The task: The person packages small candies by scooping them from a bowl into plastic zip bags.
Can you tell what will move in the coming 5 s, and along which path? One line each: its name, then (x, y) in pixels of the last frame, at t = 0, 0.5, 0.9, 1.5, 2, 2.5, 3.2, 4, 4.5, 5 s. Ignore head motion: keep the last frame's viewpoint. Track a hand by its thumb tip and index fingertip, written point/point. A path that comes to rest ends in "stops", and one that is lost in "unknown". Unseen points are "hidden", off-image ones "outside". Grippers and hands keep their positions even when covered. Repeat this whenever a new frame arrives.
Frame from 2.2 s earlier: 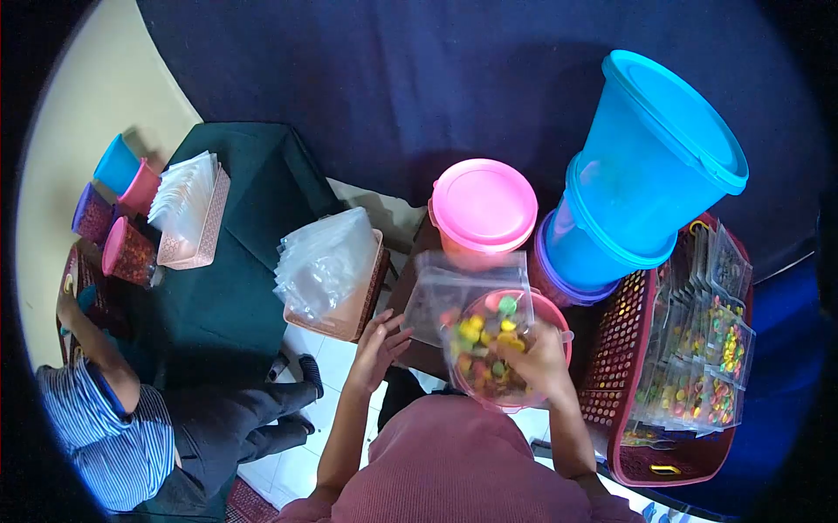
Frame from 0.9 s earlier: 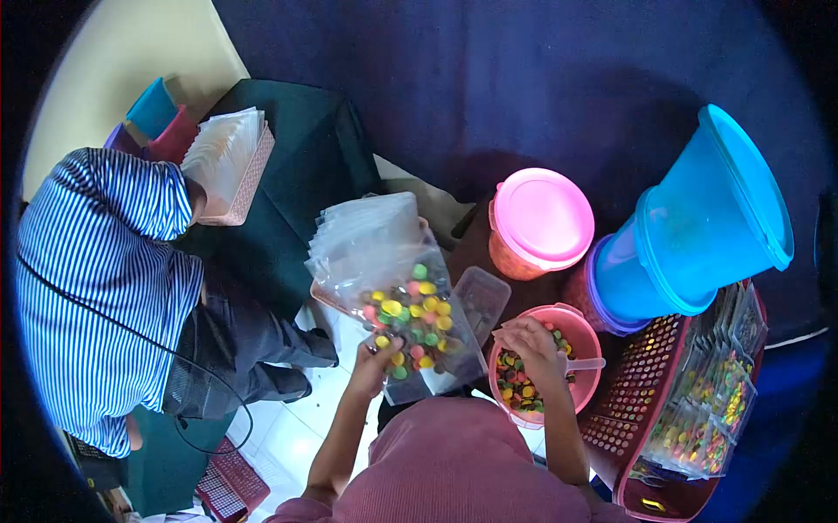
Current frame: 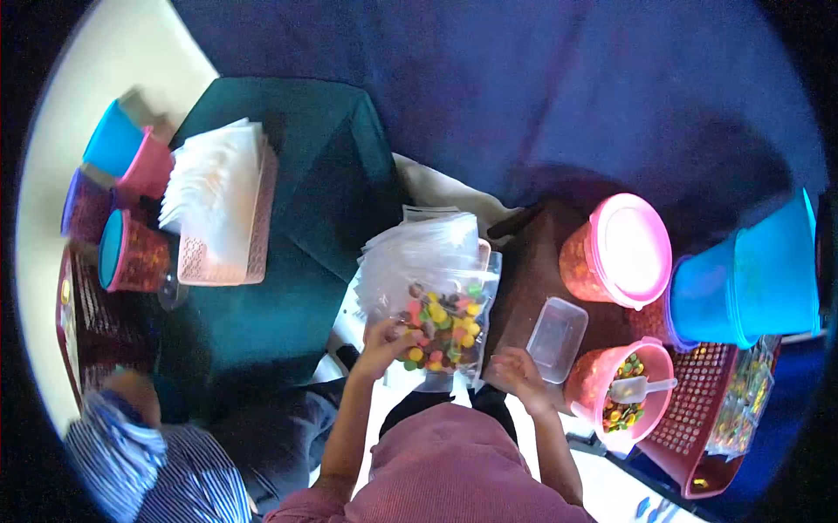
clear zip bag filled with colorful candies: (443, 322) (558, 373) (617, 441) (662, 486) (745, 477) (768, 417) (756, 422) (721, 419) (718, 419) (712, 419)
left hand: (419, 337)/(417, 326) (525, 372)/(528, 360) (587, 443)/(591, 425) (635, 490)/(637, 474) (706, 453)/(711, 444) (730, 432)/(734, 425) (715, 466)/(719, 461) (707, 471)/(710, 466) stops
right hand: (499, 369)/(505, 352) (592, 388)/(589, 367) (650, 443)/(646, 437) outside/(658, 507) (725, 506)/(731, 496) (756, 437)/(769, 422) (749, 434)/(759, 408) (711, 436)/(724, 409) (710, 432)/(723, 403) (713, 410)/(727, 381)

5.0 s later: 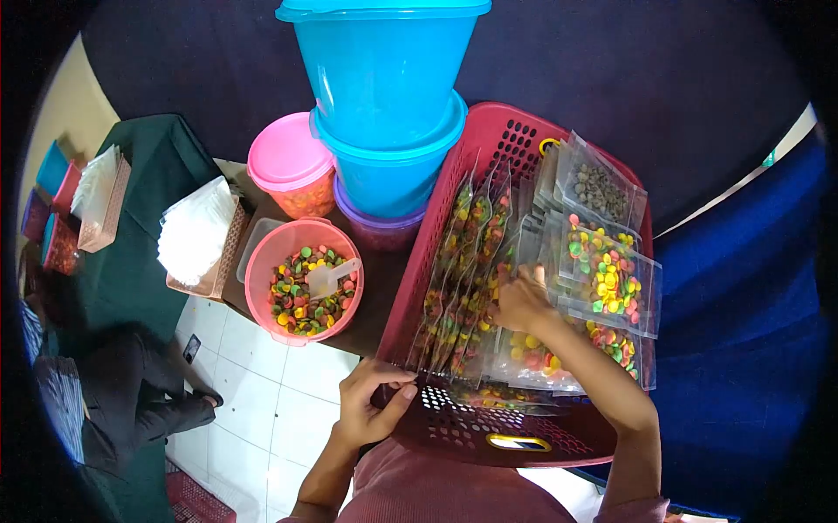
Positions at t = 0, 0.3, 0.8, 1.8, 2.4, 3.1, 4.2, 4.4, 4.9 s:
clear plastic zip bag: hidden hidden hidden hidden hidden hidden (183, 239) (184, 241) (160, 242)
left hand: (411, 387)/(407, 378) (412, 387)/(408, 378) (413, 388)/(411, 379) (166, 378)/(166, 374) (168, 346)/(168, 345) (165, 266)/(164, 258) (172, 251)/(181, 240) (173, 247)/(183, 245) (142, 251)/(148, 215)
right hand: (490, 312)/(507, 268) (490, 310)/(504, 269) (486, 301)/(499, 277) (206, 342)/(209, 327) (199, 306)/(200, 298) (212, 307)/(214, 290) (163, 276)/(177, 259) (174, 271)/(178, 272) (171, 253)/(173, 253)

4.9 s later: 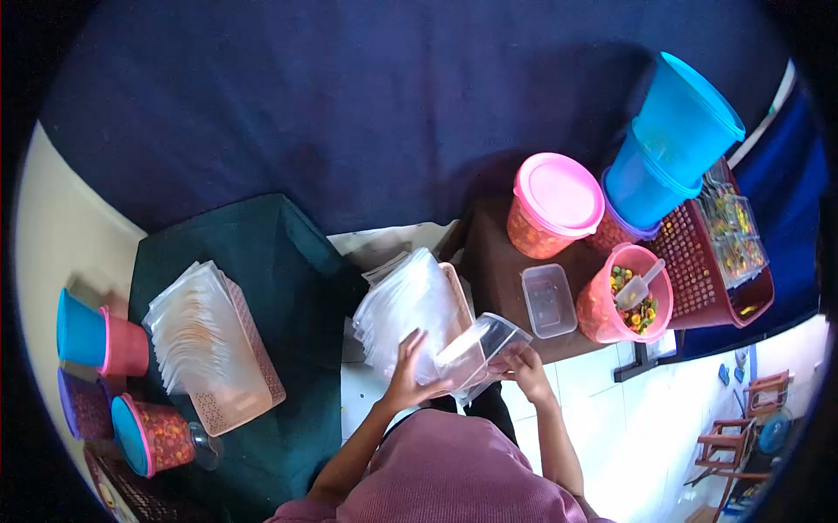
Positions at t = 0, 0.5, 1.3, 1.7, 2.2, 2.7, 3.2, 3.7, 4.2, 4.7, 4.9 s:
clear plastic zip bag: (478, 353) (507, 365) (602, 291) (587, 300) (602, 302) (631, 319) (639, 322) (614, 347) (603, 371) (631, 355) (631, 356)
left hand: (450, 383)/(426, 334) (517, 384)/(511, 342) (598, 330)/(588, 315) (589, 336)/(587, 332) (595, 332)/(591, 323) (633, 357)/(628, 285) (635, 333)/(621, 284) (642, 333)/(527, 323) (616, 379)/(585, 350) (643, 386)/(601, 315) (649, 336)/(572, 307)
right hand: (506, 354)/(500, 354) (515, 371)/(512, 364) (589, 332)/(591, 328) (595, 339)/(588, 329) (619, 301)/(610, 287) (641, 318)/(624, 307) (652, 303)/(637, 290) (641, 307)/(623, 287) (611, 333)/(610, 351) (660, 379)/(627, 314) (644, 380)/(620, 320)

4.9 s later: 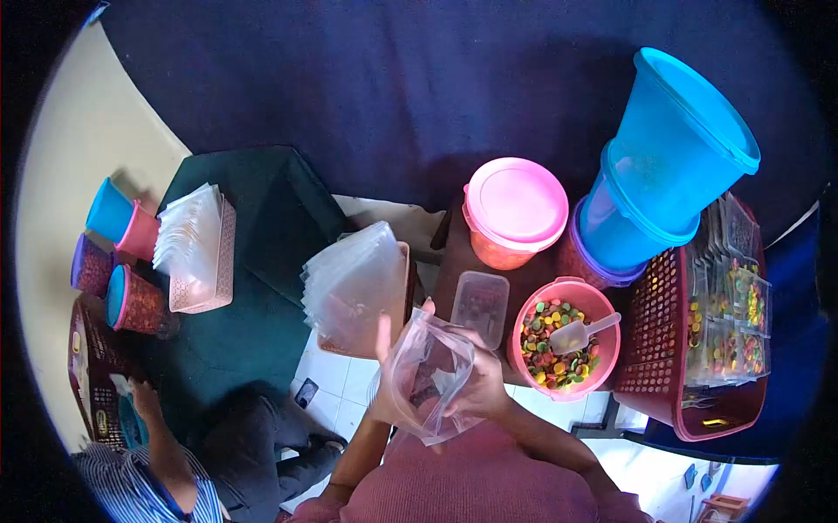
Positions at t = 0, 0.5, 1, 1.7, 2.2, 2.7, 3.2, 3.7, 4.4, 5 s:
clear plastic zip bag: (426, 377) (432, 380) (376, 372) (389, 383) (449, 379) (532, 382) (503, 366) (513, 379) (516, 407) (513, 404)
small translucent plastic scoop: (579, 335) (579, 335) (579, 335) (579, 335) (579, 335) (579, 335) (577, 335) (575, 330) (551, 307) (545, 340)
left hand: (430, 359)/(396, 294) (439, 428)/(403, 334) (359, 435)/(340, 317) (357, 436)/(349, 320) (448, 434)/(411, 320) (534, 417)/(522, 349) (523, 400)/(493, 333) (514, 415)/(509, 347) (506, 439)/(530, 375) (504, 436)/(530, 374)
right hand: (437, 415)/(439, 332) (446, 410)/(445, 348) (402, 414)/(414, 361) (417, 427)/(434, 376) (488, 410)/(498, 367) (540, 402)/(542, 359) (585, 337)/(587, 315) (594, 339)/(596, 328) (571, 314)/(562, 298) (565, 341)/(555, 332)

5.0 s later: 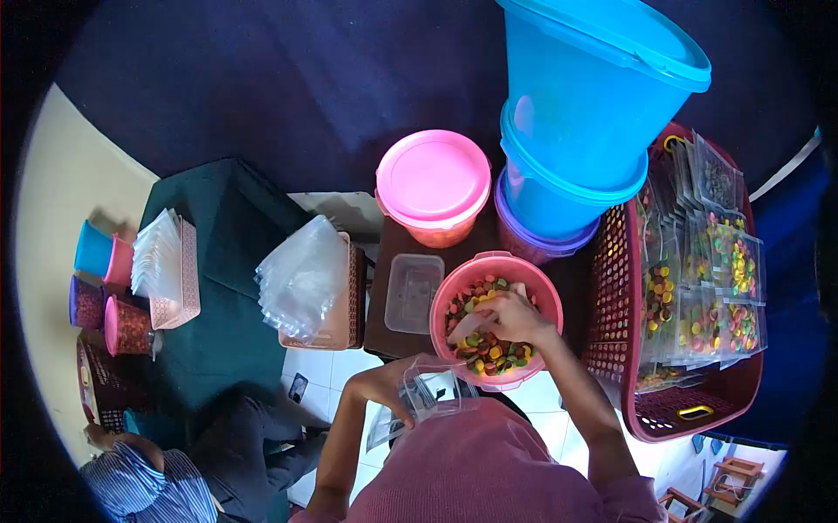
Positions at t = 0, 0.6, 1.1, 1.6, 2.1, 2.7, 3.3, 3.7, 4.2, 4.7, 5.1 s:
clear plastic zip bag: (422, 396) (426, 402) (407, 373) (396, 349) (421, 347) (432, 342) (440, 343) (451, 341) (450, 334) (442, 334) (424, 348)
small translucent plastic scoop: (474, 323) (489, 337) (487, 325) (492, 327) (476, 343) (500, 337) (521, 311) stops
left hand: (410, 431)/(445, 363) (416, 438)/(445, 366) (412, 414)/(398, 330) (443, 383)/(427, 310) (475, 384)/(471, 304) (484, 384)/(480, 296) (485, 381)/(474, 297) (498, 379)/(494, 294) (372, 339)/(377, 330) (371, 340)/(372, 322) (334, 381)/(344, 316)
right hand: (493, 324)/(479, 315) (505, 335)/(504, 333) (507, 317)/(509, 312) (518, 332)/(519, 316) (511, 355)/(490, 338) (536, 351)/(540, 347) (552, 323)/(573, 300) (512, 330)/(504, 315) (511, 322)/(505, 310) (508, 311)/(505, 312) (504, 302)/(494, 309)

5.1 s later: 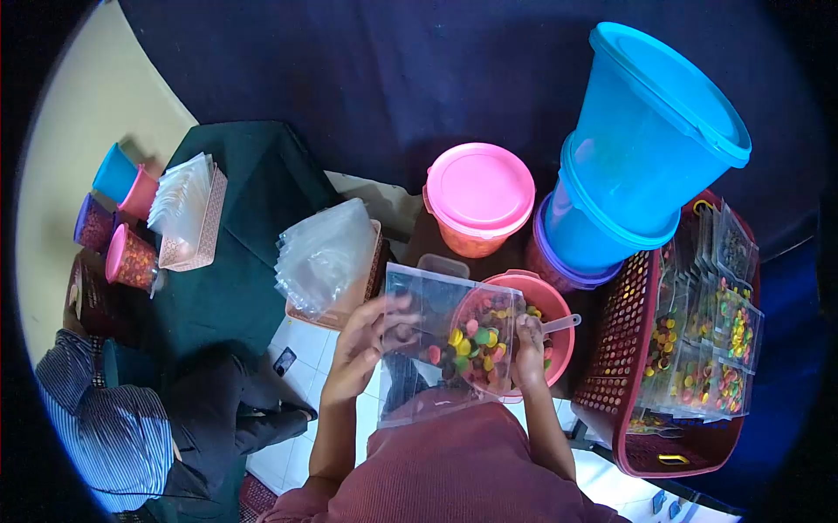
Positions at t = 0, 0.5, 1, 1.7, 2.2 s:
clear plastic zip bag: (452, 343) (445, 350) (470, 333) (468, 345) (441, 324)
left hand: (373, 353)/(390, 294) (381, 324)/(402, 268) (417, 313)/(402, 287) (427, 331)/(396, 293) (409, 310)/(400, 287)
right hand: (526, 318)/(515, 323) (515, 325)/(506, 326) (541, 317)/(534, 323) (523, 320)/(523, 321) (493, 341)/(505, 318)

